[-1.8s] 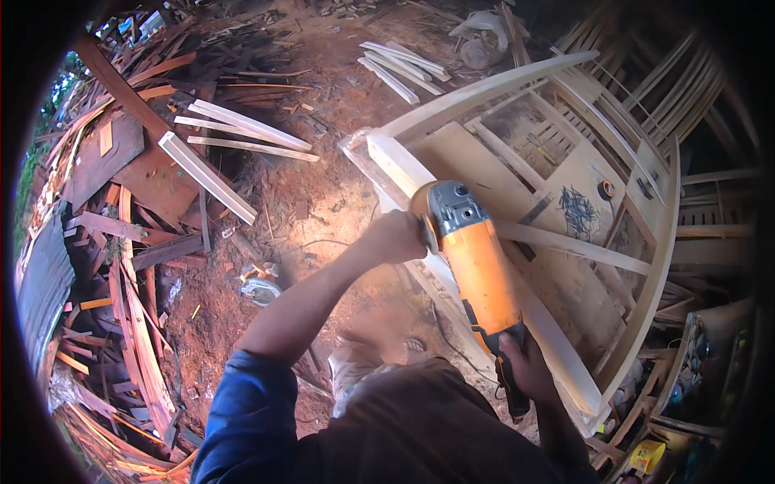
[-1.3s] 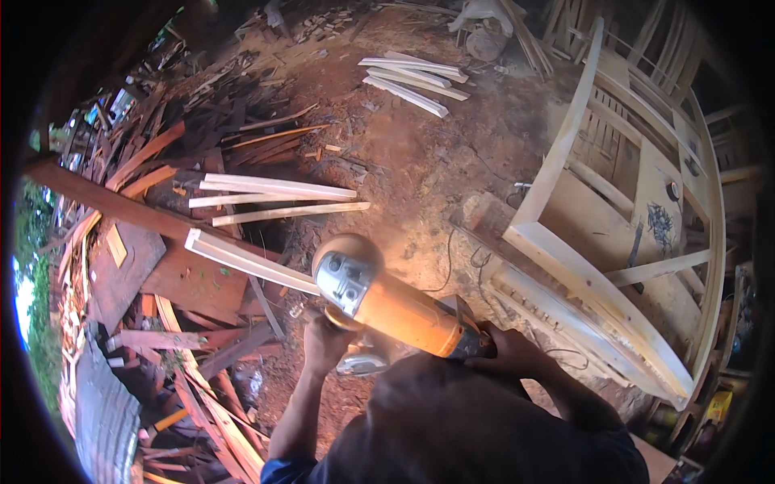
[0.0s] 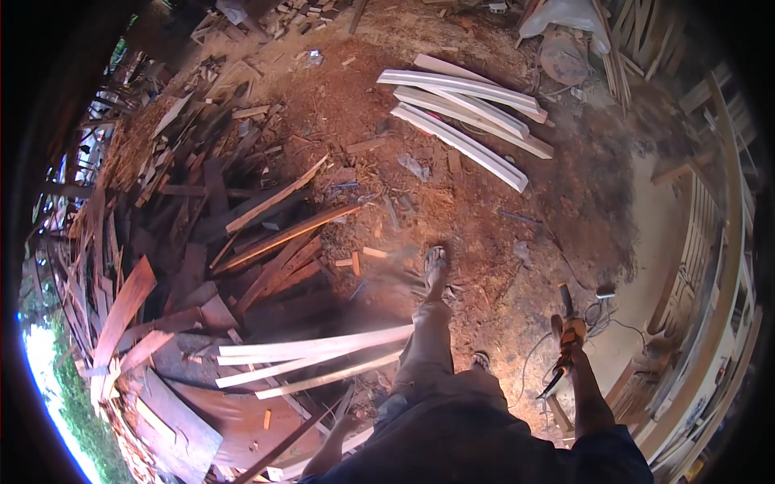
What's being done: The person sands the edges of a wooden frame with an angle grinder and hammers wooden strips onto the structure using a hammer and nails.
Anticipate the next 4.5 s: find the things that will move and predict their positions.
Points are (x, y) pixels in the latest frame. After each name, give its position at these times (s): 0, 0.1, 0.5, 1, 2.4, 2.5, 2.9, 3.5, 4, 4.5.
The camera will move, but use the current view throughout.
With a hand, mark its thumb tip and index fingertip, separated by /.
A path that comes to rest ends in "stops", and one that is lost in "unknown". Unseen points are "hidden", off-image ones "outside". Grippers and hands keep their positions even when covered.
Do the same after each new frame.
orange angle grinder: (570, 335) (562, 307) (412, 166) (409, 156) hidden hidden hidden (466, 194) (466, 194) hidden
wooden door frame with braces: (730, 266) (730, 266) (730, 266) (730, 266) hidden hidden (757, 274) (740, 269) (759, 258) hidden
left hand: (363, 423)/(362, 422) (366, 398)/(365, 400) (347, 304)/(348, 307) (348, 342)/(350, 345) (731, 158)/(728, 155) unknown
right hand: (564, 341)/(560, 346) (556, 324)/(553, 326) (417, 188)/(416, 193) (440, 179)/(436, 184) (733, 288)/(733, 292) (734, 282)/(731, 289) (741, 248)/(735, 263) (740, 254)/(734, 265) (737, 248)/(732, 254) (741, 243)/(739, 250)

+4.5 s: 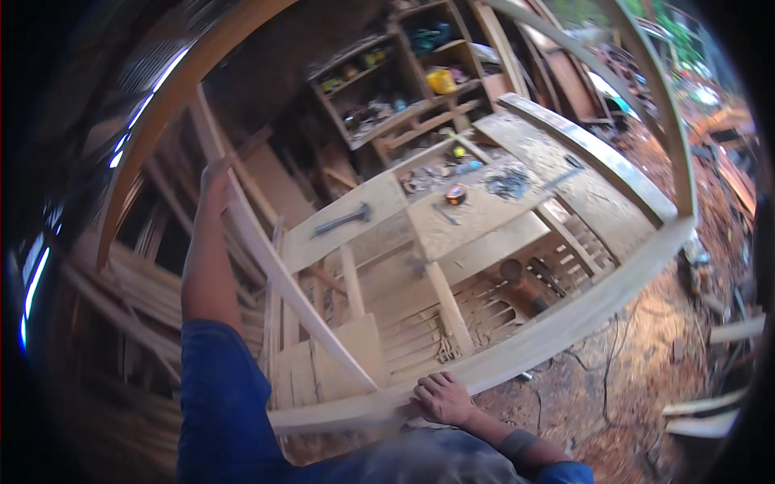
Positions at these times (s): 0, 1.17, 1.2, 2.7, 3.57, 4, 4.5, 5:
wooden door frame with braces: (281, 281) (269, 306) (265, 305) (140, 304) (165, 275) (179, 261) (209, 256) (186, 232)
left hand: (225, 155)/(224, 159) outside outside (105, 350)/(103, 352) (120, 282)/(116, 286) (136, 267)/(134, 273) (152, 261)/(152, 268) (161, 269)/(163, 277)
right hand: (412, 406)/(420, 398) (485, 372)/(484, 364) (481, 375)/(480, 365) (300, 416)/(317, 418) (270, 329)/(279, 332) (261, 248)/(264, 236) unknown

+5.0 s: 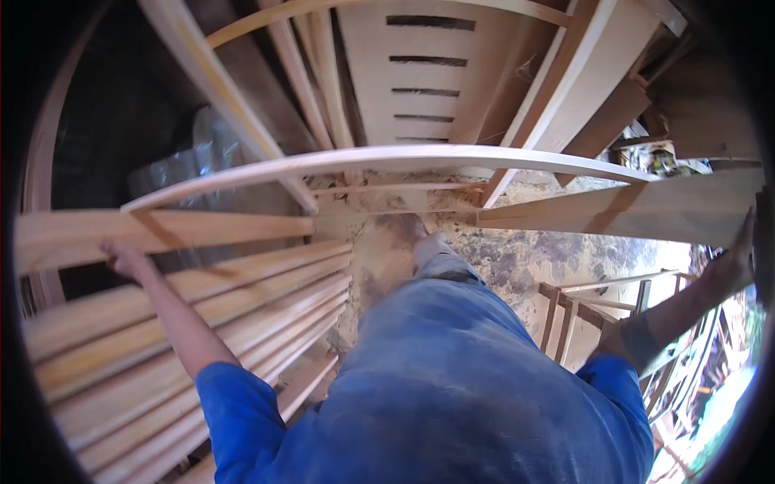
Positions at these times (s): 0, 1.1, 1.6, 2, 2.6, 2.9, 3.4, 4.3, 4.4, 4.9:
wooden door frame with braces: (394, 157) (384, 100) (377, 54) (376, 39) (394, 2) stops
long pale wooden beam: (200, 284) (200, 284) (200, 284) (200, 284) (200, 284) (200, 284) (88, 303) (735, 344) hidden (703, 332)
left hand: (105, 241)/(118, 246) (124, 165)/(122, 186) (160, 113)/(144, 134) (172, 92)/(156, 112) (352, 283)/(350, 285) (335, 344)/(335, 344) (303, 375)/(297, 364) (583, 376)/(590, 357) (607, 409)/(619, 383) (600, 433)/(587, 440)

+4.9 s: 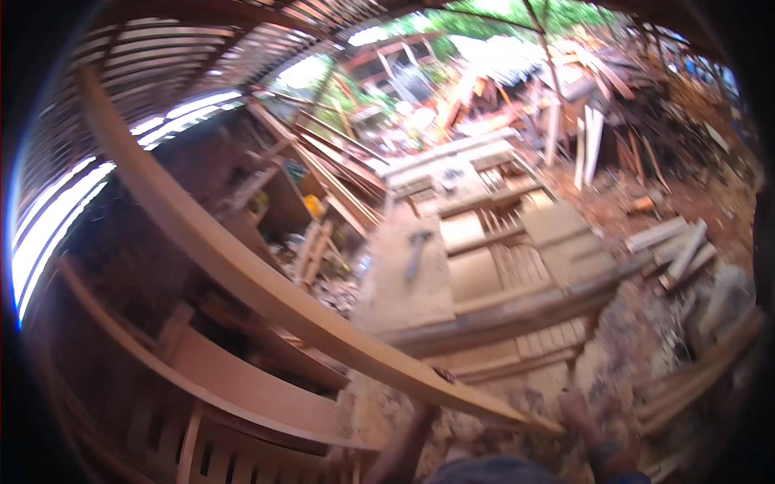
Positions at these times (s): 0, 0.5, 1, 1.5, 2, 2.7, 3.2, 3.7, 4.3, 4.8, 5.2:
long pale wooden beam: (291, 309) (429, 266) (494, 247) (538, 232) (581, 233) hidden hidden hidden hidden hidden (610, 213)
long yellowish wooden beam: hidden hidden hidden hidden hidden hidden hidden hidden hidden outside (225, 426)
left hand: (411, 373)/(438, 376) (472, 268)/(485, 275) (489, 218)/(501, 225) (510, 193)/(517, 203) (435, 309)/(439, 314) outside unknown
right hand: (556, 401)/(560, 393) (588, 436)/(611, 409) (581, 406)/(597, 402) (573, 330)/(590, 326) (620, 297)/(633, 288) (521, 323)/(520, 304) outside unknown

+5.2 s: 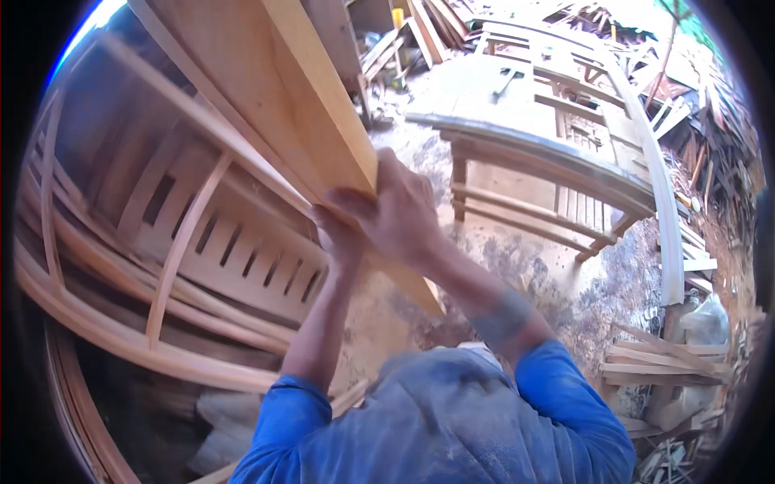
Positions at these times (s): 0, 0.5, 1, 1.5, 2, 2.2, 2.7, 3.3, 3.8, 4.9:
long yellowish wooden beam: (297, 127) (501, 85) (508, 124) (533, 109) (535, 98) (527, 107) (542, 122) (535, 100) (508, 78) (505, 39)
left hand: (308, 208)/(338, 188) (502, 162)/(516, 162) (519, 111)/(544, 127) (532, 77)/(544, 85) (513, 58)/(512, 67) (457, 65)/(458, 70) (372, 129)/(370, 136) (357, 123)/(353, 128) (402, 92)/(397, 96) (427, 35)/(426, 38)
right hand: (340, 194)/(377, 174) (570, 315)/(582, 302) (548, 339)/(566, 333) (553, 190)/(566, 192) (542, 136)/(552, 137) (525, 131)/(537, 131) (523, 174)/(543, 173) (505, 194)/(544, 185) (550, 102)/(557, 105) (504, 20)/(508, 19)

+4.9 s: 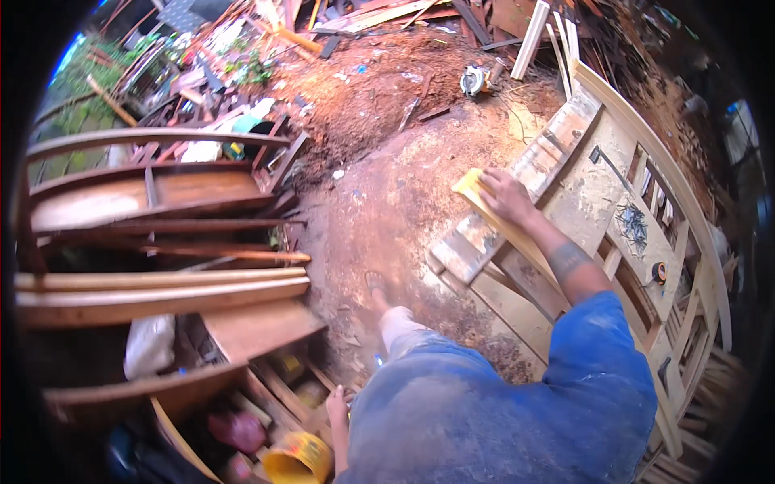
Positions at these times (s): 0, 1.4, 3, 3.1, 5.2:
long pale wooden beam: (684, 188) (684, 188) (640, 170) (638, 175) (648, 188)
long yellowish wooden beam: (551, 272) (639, 320) stops
left hand: (341, 388)/(346, 390) (403, 67)/(401, 72) (554, 73)/(553, 75) (563, 76)/(561, 77) (660, 176)/(659, 185)
right hand: (484, 194)/(482, 178) (566, 81)/(586, 75) (565, 86)/(551, 95) (563, 88)/(548, 96) (578, 72)/(566, 68)

